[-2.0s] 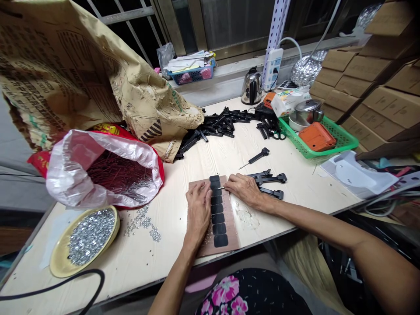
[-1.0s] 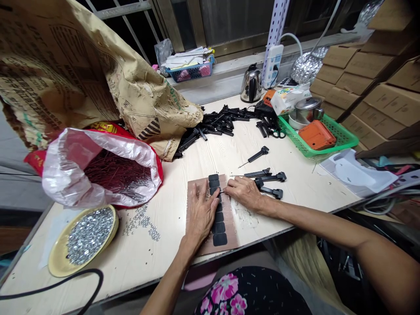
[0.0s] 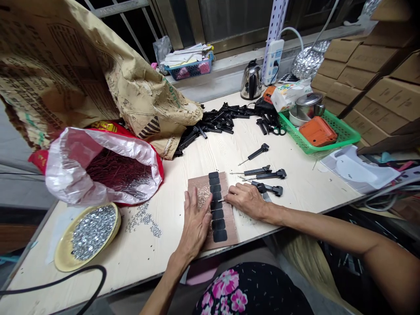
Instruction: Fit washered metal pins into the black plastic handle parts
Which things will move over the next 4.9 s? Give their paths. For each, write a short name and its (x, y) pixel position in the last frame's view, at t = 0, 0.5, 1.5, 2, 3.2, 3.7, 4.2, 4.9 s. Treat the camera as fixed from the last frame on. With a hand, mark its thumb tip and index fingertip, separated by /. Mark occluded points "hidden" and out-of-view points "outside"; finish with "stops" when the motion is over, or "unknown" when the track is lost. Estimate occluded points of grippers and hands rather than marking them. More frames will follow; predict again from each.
bunch of black handles with pins: (268, 179) (268, 179) (268, 179) (273, 174) (281, 152) (397, 213) hidden hidden
black handle with pin: (226, 199) (222, 186) (227, 203) hidden hidden hidden hidden hidden
left hand: (207, 213)/(211, 196) (204, 210)/(199, 191) (204, 211)/(196, 191) (204, 210)/(196, 191) (208, 206)/(200, 186) unknown
right hand: (228, 197)/(229, 199) (225, 190)/(228, 195) (226, 201)/(229, 202) (242, 188)/(239, 187) (268, 145)/(266, 143) (404, 227)/(403, 230) (352, 215)/(354, 204) (181, 142)/(180, 143)

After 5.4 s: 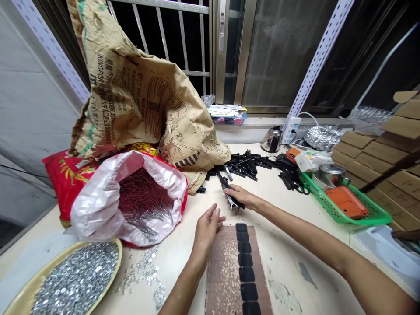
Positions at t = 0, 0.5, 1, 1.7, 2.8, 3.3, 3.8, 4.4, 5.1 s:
bunch of black plastic handles: (231, 194) (229, 198) (227, 214) (198, 201) (214, 190) (209, 196) (195, 227) (134, 305) (136, 295)
metal pin: hidden hidden hidden hidden hidden hidden hidden (152, 227) (168, 225)
left hand: (220, 208)/(216, 203) (236, 207)/(232, 205) (231, 207)/(232, 213) (213, 204)/(207, 207) (222, 189)/(220, 188) (226, 197)/(219, 191) (214, 231)/(210, 222) (163, 294)/(159, 285) (158, 291)/(147, 282)
right hand: (223, 189)/(226, 194) (230, 191)/(225, 189) (234, 214)/(225, 205) (225, 186)/(220, 183) (224, 204)/(221, 198) (256, 181)/(252, 180) (215, 242)/(211, 243) (159, 223)/(159, 221) (174, 227)/(174, 229)

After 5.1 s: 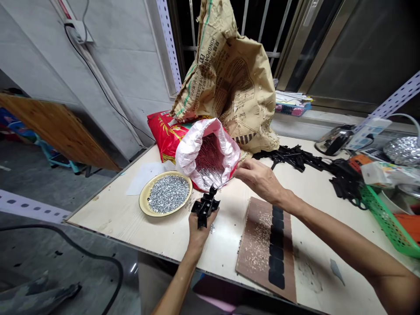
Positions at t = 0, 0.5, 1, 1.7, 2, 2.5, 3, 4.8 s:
bunch of black plastic handles: (205, 207) (205, 209) (196, 210) (205, 211) (201, 208) (195, 203) (204, 197) (211, 195)
metal pin: hidden hidden (213, 183) (212, 193) hidden hidden hidden hidden
metal pin: hidden hidden hidden hidden hidden (213, 191) (227, 174) hidden
left hand: (219, 210)/(210, 204) (218, 214)/(210, 203) (209, 213)/(198, 203) (218, 214)/(211, 203) unknown
right hand: (239, 175)/(236, 178) (222, 183)/(217, 173) (214, 183)/(214, 184) (216, 196)/(216, 194) (221, 173)/(219, 169) (217, 178)/(215, 181) (224, 185)/(223, 179) (251, 174)/(247, 172)

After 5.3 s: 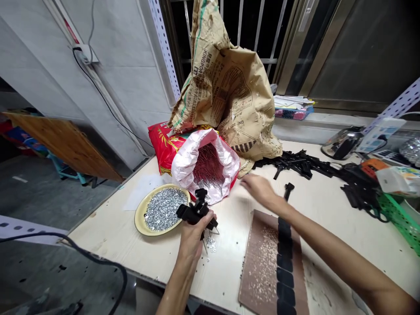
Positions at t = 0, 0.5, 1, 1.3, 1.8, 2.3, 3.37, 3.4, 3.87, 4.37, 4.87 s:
bunch of black plastic handles: (197, 211) (188, 212) (196, 210) (202, 203) (211, 202) (222, 197) (219, 204) (217, 204) (194, 209) (197, 205) (209, 200)
metal pin: hidden (214, 183) (217, 178) (223, 186) hidden hidden hidden hidden hidden hidden hidden
left hand: (212, 213)/(207, 208) (206, 213)/(198, 211) (208, 207)/(204, 206) (217, 208)/(209, 202) (225, 209)/(215, 201) (234, 208)/(227, 194) (233, 217)/(227, 203) (233, 219)/(225, 204) (211, 213)/(206, 206) (211, 205)/(207, 203) (223, 205)/(216, 202)
right hand: (243, 184)/(243, 184) (218, 182)/(217, 182) (229, 176)/(226, 175) (231, 185)/(228, 187) (224, 203)/(218, 188) (225, 199)/(222, 193) (227, 200)/(218, 190) (223, 202)/(217, 191) (208, 183)/(208, 187) unknown

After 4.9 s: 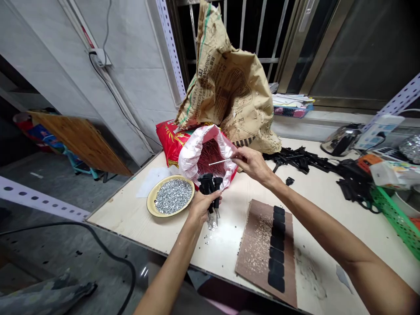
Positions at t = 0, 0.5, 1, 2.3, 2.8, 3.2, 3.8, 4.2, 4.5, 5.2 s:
bunch of black plastic handles: (211, 187) (218, 184) (222, 186) (232, 179) (234, 182) (243, 181) (250, 180) (285, 179) stops
metal pin: (220, 161) (238, 177) (237, 176) hidden hidden hidden hidden hidden hidden hidden
left hand: (223, 191)/(217, 189) (228, 192)/(220, 186) (234, 196)/(227, 188) (237, 180)/(233, 173) (234, 173)/(239, 176) (246, 180)/(246, 181) (252, 187)/(250, 185) (235, 174)/(230, 182) (240, 178)/(230, 187) (240, 182)/(230, 187)
right hand: (232, 161)/(231, 161) (237, 178)/(239, 176) (231, 185)/(232, 183) (241, 177)/(235, 174) (238, 185)/(237, 174) (241, 181)/(241, 178) (253, 182)/(249, 182) (272, 177)/(270, 177) stops

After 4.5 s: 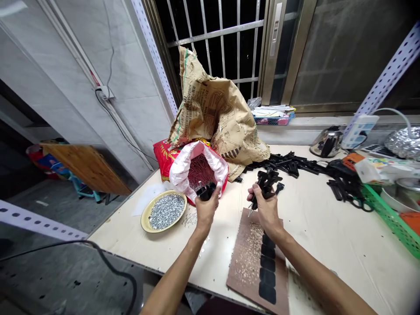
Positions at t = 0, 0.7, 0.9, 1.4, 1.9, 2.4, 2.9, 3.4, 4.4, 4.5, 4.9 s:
bunch of black plastic handles: (265, 185) (264, 186) (262, 187) (244, 182) (250, 180) (255, 186) (265, 191) (255, 195) stops
small bunch of black handles: (206, 191) (205, 192) (205, 192) (231, 184) hidden hidden hidden hidden hidden hidden hidden
black plastic handle: (278, 189) (278, 189) (278, 189) (278, 189) (278, 189) (288, 184) (315, 183) (310, 189) stops
metal pin: hidden hidden hidden hidden hidden hidden hidden hidden (253, 217) (251, 219) (225, 218)
small metal washer: hidden hidden hidden hidden hidden hidden hidden hidden (203, 217) (204, 217) (217, 217)
left hand: (222, 189)/(216, 198) (223, 192)/(215, 198) (219, 185)/(212, 195) (243, 187)/(241, 184) (251, 191)/(250, 188) (248, 194)/(252, 180) (258, 193)/(266, 180) (264, 227)/(283, 217) (203, 219)/(206, 223) (204, 219)/(206, 223) (216, 216)/(216, 216)
right hand: (256, 185)/(256, 185) (255, 187)/(255, 186) (252, 187)/(253, 187) (245, 178)/(242, 177) (250, 173)/(245, 178) (275, 195)/(273, 184) (297, 184)/(294, 183) (259, 192)/(256, 193) (259, 221)/(258, 222) (257, 224)/(257, 226) (235, 224)/(225, 218)

